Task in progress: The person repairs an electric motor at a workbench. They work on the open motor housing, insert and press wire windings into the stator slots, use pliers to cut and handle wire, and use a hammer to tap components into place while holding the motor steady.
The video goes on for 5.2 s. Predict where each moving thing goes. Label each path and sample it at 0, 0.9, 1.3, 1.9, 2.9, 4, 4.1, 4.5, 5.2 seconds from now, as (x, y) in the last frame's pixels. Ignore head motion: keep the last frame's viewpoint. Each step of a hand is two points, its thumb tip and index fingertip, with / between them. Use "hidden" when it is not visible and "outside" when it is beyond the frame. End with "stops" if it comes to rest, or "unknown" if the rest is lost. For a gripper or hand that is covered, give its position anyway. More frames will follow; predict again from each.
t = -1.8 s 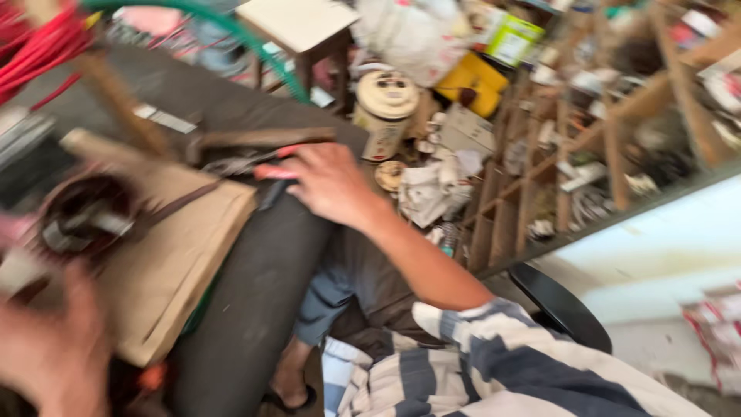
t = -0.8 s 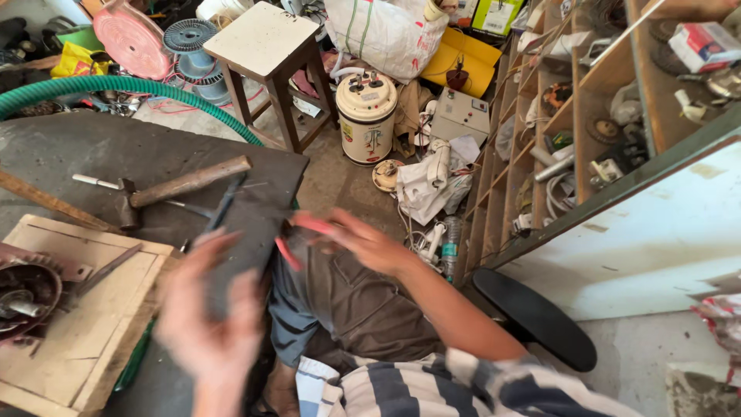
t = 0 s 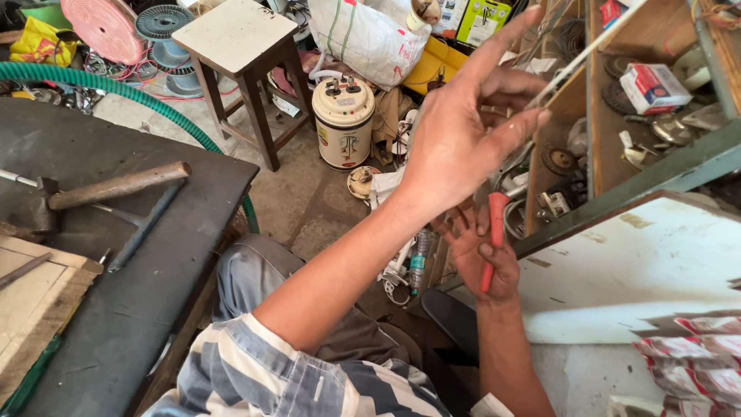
red-handled pliers: (496, 214) (484, 208) (482, 188) (485, 162) (472, 140) (466, 141) (468, 140) (478, 140) (499, 144)
long white insulation sleeve: (588, 51) (539, 59) (516, 63) (489, 61) (481, 73) (530, 62) (530, 59) (538, 57) (562, 63)
left hand: (540, 125)/(521, 20) (463, 120)/(448, 49) (436, 121)/(411, 27) (409, 115)/(374, 22) (425, 134)/(371, 50) (424, 107)/(362, 11) (426, 105)/(365, 8) (441, 108)/(381, 16) (462, 124)/(461, 43)
right hand: (480, 248)/(478, 224) (484, 235)/(476, 222) (459, 229)/(451, 190) (470, 203)/(468, 153) (461, 203)/(457, 192) (459, 197)/(440, 171) (459, 194)/(442, 167) (467, 194)/(460, 190) (487, 198)/(478, 188)

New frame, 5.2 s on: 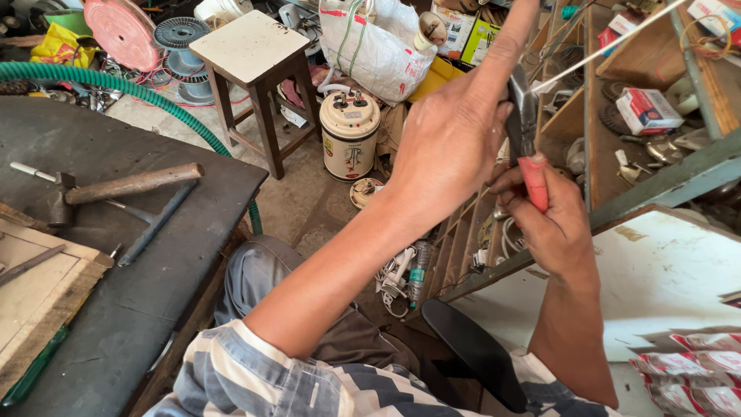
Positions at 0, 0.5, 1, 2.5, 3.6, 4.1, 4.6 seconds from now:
red-handled pliers: (527, 141) (531, 171) (301, 192) (170, 159) stops
long white insulation sleeve: (608, 47) (630, 19) hidden hidden hidden hidden hidden
short white sleeve piece: hidden (498, 123) (273, 227) (172, 192) (18, 209) (12, 218) (69, 193)
left hand: (493, 114)/(505, 10) (480, 135)/(472, 43) (268, 229)/(248, 192) outside (9, 221)/outside (12, 222)/outside (16, 222)/outside
right hand: (511, 201)/(501, 190) (518, 220)/(505, 208) (323, 221)/(312, 201) (169, 184)/(171, 174) (29, 208)/(10, 200) (23, 216)/(8, 210) (73, 188)/(80, 172)

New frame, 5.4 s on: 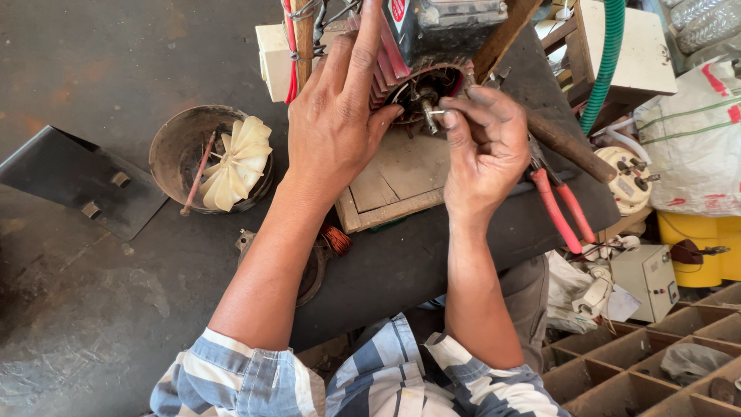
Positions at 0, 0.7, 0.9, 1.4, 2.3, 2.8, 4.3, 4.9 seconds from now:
short white sleeve piece: (437, 112) (423, 106) (424, 105) (434, 107) (434, 103) (431, 102) (409, 85) (397, 82)
left hand: (400, 112)/outside (393, 105)/outside (394, 105)/outside (399, 106)/outside (401, 102)/outside (397, 102)/outside (390, 83)/outside (382, 81)/outside
right hand: (449, 113)/(477, 91) (436, 106)/(462, 85) (435, 106)/(461, 85) (449, 106)/(475, 85) (449, 102)/(476, 83) (445, 100)/(471, 80) (407, 89)/(422, 74) (404, 93)/(409, 86)

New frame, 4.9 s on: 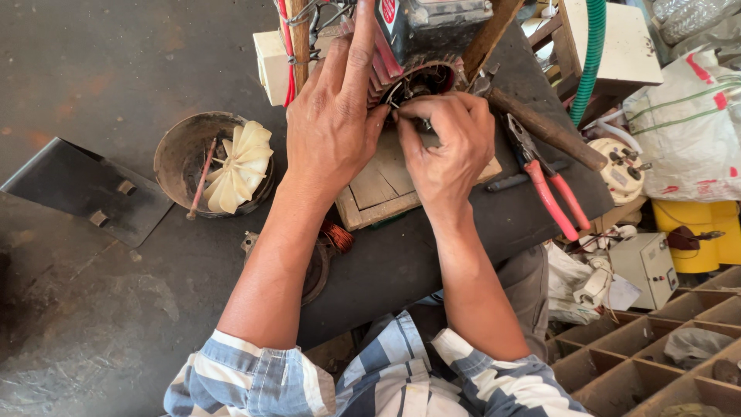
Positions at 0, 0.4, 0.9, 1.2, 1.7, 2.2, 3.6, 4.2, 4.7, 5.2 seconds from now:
left hand: (381, 107)/(356, 10) (379, 104)/(350, 10) (397, 113)/(353, 4) (395, 114)/(351, 2) (386, 109)/outside (382, 102)/outside (394, 86)/(416, 27) (412, 89)/(433, 28) (431, 96)/(457, 29) (419, 83)/(449, 25)
right hand: (403, 117)/(409, 112) (398, 114)/(410, 101) (413, 111)/(421, 98) (425, 108)/(430, 82) (406, 100)/(412, 72) (422, 90)/(436, 61) (461, 86)/(453, 62) (439, 93)/(445, 94) (454, 105)/(459, 103) (485, 127)/(485, 116)

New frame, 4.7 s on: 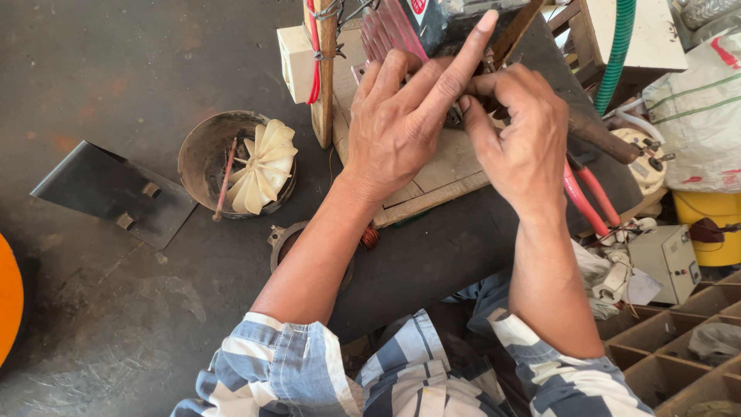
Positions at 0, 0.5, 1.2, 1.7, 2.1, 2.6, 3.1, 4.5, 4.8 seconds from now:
left hand: (449, 93)/(482, 19) (436, 80)/(473, 15) (433, 77)/(460, 9) (431, 81)/(450, 8) (420, 78)/(438, 4) (429, 77)/(438, 3) (417, 75)/(437, 9) (424, 80)/(426, 9) (426, 79)/(434, 0)
right hand: (473, 102)/(478, 100) (507, 125)/(508, 113) (460, 85)/(451, 85) (455, 79)/(443, 83) (447, 80)/(439, 86) (446, 75)/(442, 84) (444, 74)/(437, 85) (433, 87)/(439, 82) (439, 84)/(439, 85)

